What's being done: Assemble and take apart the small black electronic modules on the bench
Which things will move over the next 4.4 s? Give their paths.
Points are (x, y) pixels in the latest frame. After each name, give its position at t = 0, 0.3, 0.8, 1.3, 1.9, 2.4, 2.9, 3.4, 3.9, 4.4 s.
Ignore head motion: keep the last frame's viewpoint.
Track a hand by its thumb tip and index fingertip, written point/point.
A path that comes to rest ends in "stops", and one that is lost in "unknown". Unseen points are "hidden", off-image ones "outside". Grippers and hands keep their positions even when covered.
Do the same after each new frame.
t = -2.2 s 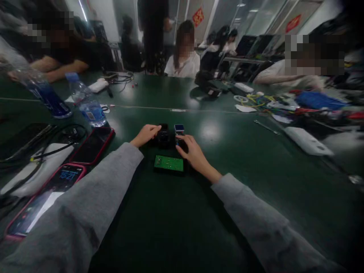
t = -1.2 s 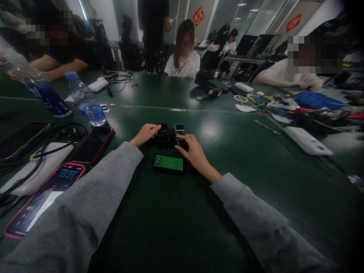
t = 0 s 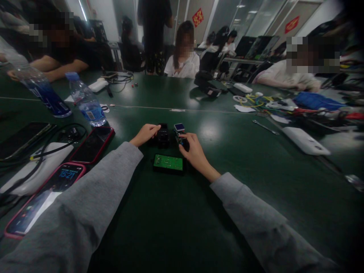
circuit board with small screen: (180, 133) (181, 133) (181, 133) (181, 133) (182, 133) (182, 133) (181, 133) (187, 138) (244, 157) (363, 196)
right hand: (181, 146)/(179, 137) (182, 145)/(181, 137) (183, 145)/(182, 136) (183, 145)/(182, 135) (183, 142)/(185, 135) (182, 144)/(184, 135) (182, 145)/(184, 136) (187, 147)/(188, 136) unknown

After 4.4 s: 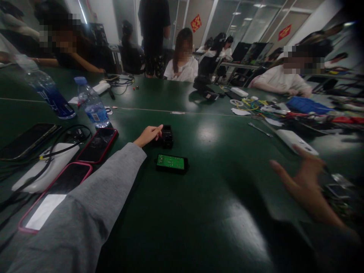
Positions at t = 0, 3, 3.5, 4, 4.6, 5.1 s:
black plastic module shell: (167, 136) hidden (190, 137) (173, 138) stops
left hand: (163, 125)/(161, 137) (165, 127)/(162, 138) (165, 129)/(164, 135) (166, 130)/(166, 128) stops

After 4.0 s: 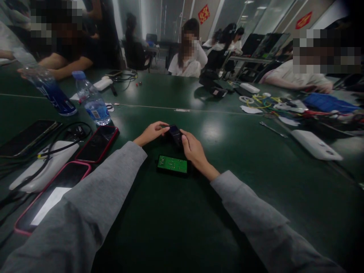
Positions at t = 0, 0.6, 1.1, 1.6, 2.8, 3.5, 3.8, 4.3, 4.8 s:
right hand: (183, 137)/(180, 130) (179, 139)/(177, 132) (183, 137)/(177, 132) (183, 137)/(177, 132) (183, 137)/(177, 131) (182, 137)/(177, 131) (183, 137)/(177, 131) (182, 137)/(177, 131) (175, 143)/(175, 130)

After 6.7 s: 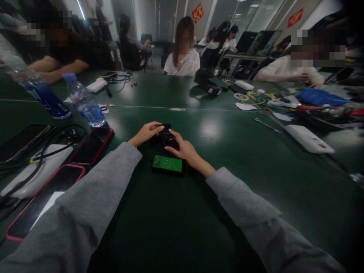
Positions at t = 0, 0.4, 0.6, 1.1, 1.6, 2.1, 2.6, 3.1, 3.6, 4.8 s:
green circuit board with small screen: (167, 163) (167, 163) (167, 163) (167, 163) (167, 163) (167, 163) (163, 163) (162, 163) (162, 163) (160, 160)
black plastic module shell: (167, 171) (167, 171) (167, 171) (167, 171) (167, 171) (167, 171) (157, 169) (157, 168) (157, 168) (157, 164)
right hand: (166, 148)/(169, 130) (166, 148)/(169, 130) (166, 148)/(169, 130) (166, 148)/(169, 130) (176, 136)/(173, 128) (159, 168)/(157, 148) (160, 171)/(157, 154) (162, 171)/(157, 153) (163, 170)/(157, 153) (162, 166)/(158, 152)

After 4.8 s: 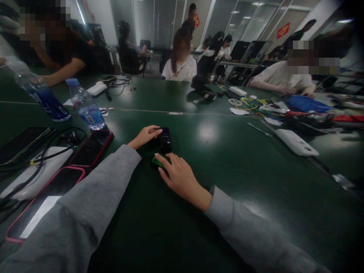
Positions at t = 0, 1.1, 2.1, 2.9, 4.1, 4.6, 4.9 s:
green circuit board with small screen: (159, 162) (178, 167) (204, 136) (208, 137) (201, 139) hidden hidden
black plastic module shell: (155, 166) (173, 171) (201, 137) (204, 138) (206, 135) (202, 132) (201, 133)
right hand: (160, 168)/(157, 154) (186, 180)/(176, 165) (202, 140)/(209, 132) (205, 141)/(215, 135) (203, 142)/(210, 133) (208, 144)/(203, 129) (201, 144)/(202, 130)

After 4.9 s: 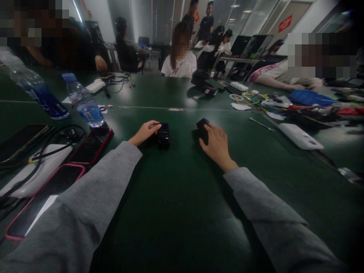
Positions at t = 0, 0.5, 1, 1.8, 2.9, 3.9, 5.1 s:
black plastic module shell: (164, 136) (164, 135) (164, 136) (164, 135) (184, 125) (174, 133) (172, 133)
black plastic module shell: (203, 128) (202, 129) (219, 122) (198, 131) (201, 133) stops
right hand: (203, 139)/(204, 125) (202, 137)/(205, 124) (214, 132)/(222, 119) (200, 135)/(202, 125) (182, 133)/(188, 116) (172, 140)/(175, 125) (168, 144)/(170, 128)

